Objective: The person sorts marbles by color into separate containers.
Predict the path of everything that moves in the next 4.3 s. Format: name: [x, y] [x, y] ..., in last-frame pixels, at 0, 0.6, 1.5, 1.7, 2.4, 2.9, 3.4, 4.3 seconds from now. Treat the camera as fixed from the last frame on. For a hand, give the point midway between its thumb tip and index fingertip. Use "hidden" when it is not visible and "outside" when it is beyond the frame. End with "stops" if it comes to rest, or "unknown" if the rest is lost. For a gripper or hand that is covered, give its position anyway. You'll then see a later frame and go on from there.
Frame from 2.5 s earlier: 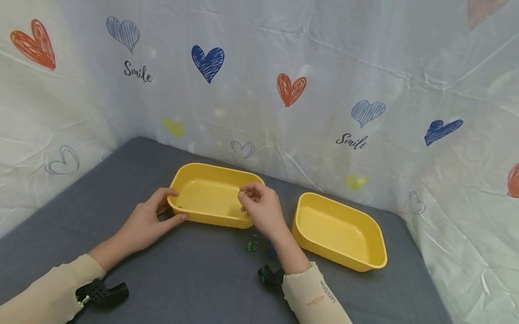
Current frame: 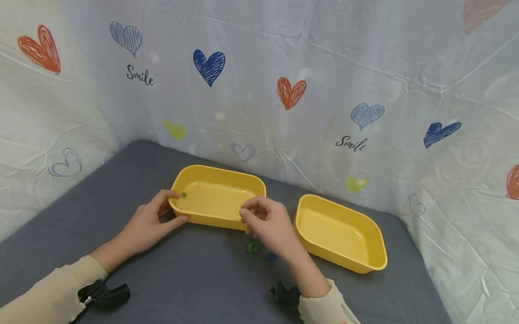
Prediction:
green glass marble: [249, 250] [249, 250] hidden hidden [248, 250] [247, 249] [247, 244] [258, 220]
right hand: [238, 212] [249, 234] [242, 251] [240, 254] [241, 254] [243, 251] [243, 246] [253, 216]

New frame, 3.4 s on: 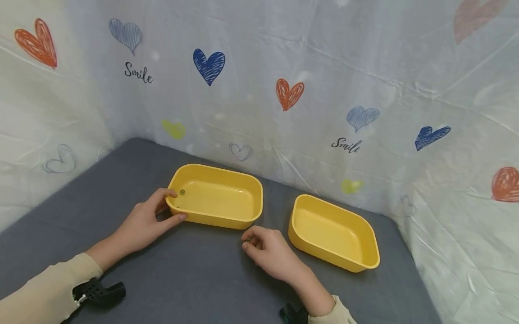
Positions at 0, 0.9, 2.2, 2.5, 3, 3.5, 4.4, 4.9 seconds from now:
green glass marble: [246, 241] [259, 214] [240, 192] [212, 186] stops
right hand: [240, 245] [251, 215] [231, 193] [232, 193] [233, 194] [234, 196] [232, 206] [236, 222]

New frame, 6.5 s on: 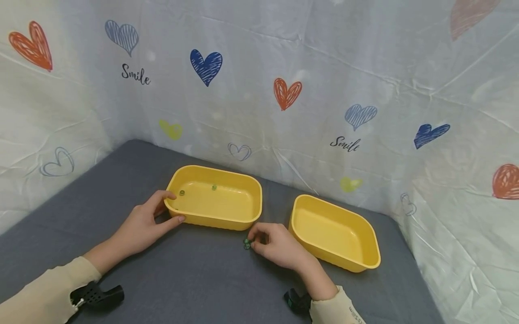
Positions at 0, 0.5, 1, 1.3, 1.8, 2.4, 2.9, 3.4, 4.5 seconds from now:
green glass marble: [251, 242] [251, 244] [252, 243] [254, 239] [252, 224] [241, 198] [235, 196] [214, 215] hidden
right hand: [249, 244] [248, 248] [250, 245] [252, 242] [248, 226] [238, 200] [230, 197] [230, 200] [235, 209]

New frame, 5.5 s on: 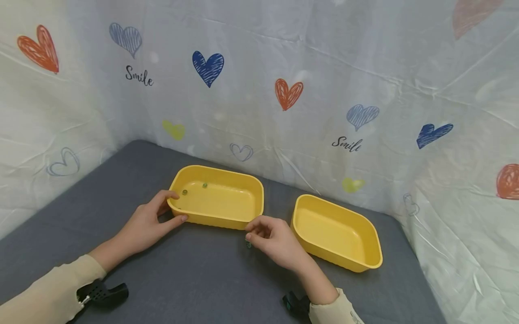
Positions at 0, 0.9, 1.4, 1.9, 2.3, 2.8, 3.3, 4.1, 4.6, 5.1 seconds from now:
green glass marble: [249, 246] [247, 245] [247, 246] [248, 246] [246, 246] [249, 240] [249, 227] [243, 195] [233, 206] [233, 206]
right hand: [244, 236] [242, 247] [243, 249] [244, 250] [244, 248] [246, 240] [245, 228] [240, 196] stops

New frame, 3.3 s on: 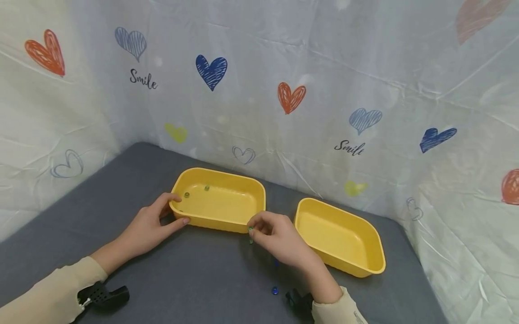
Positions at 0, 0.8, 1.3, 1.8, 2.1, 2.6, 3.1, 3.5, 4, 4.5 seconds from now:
green glass marble: [251, 230] [246, 199] [236, 210] [236, 210] [236, 210] [236, 210] hidden hidden hidden hidden
right hand: [246, 231] [242, 199] [243, 201] [243, 203] [243, 203] [242, 203] [244, 206] [244, 217] [241, 228] [249, 236]

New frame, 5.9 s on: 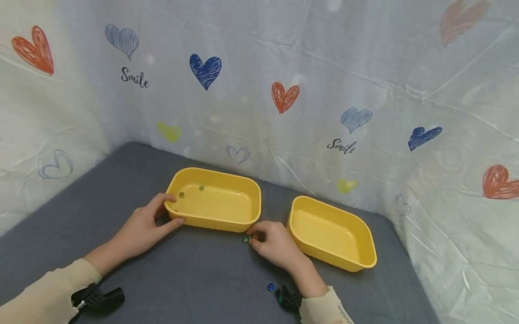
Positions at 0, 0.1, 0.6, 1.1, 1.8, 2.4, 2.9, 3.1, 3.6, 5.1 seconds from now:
green glass marble: [251, 238] [250, 238] [251, 237] [251, 230] [248, 205] [240, 198] [225, 215] stops
right hand: [247, 239] [247, 240] [247, 241] [248, 233] [244, 207] [236, 200] [238, 201] [238, 201] [236, 202] [226, 233]

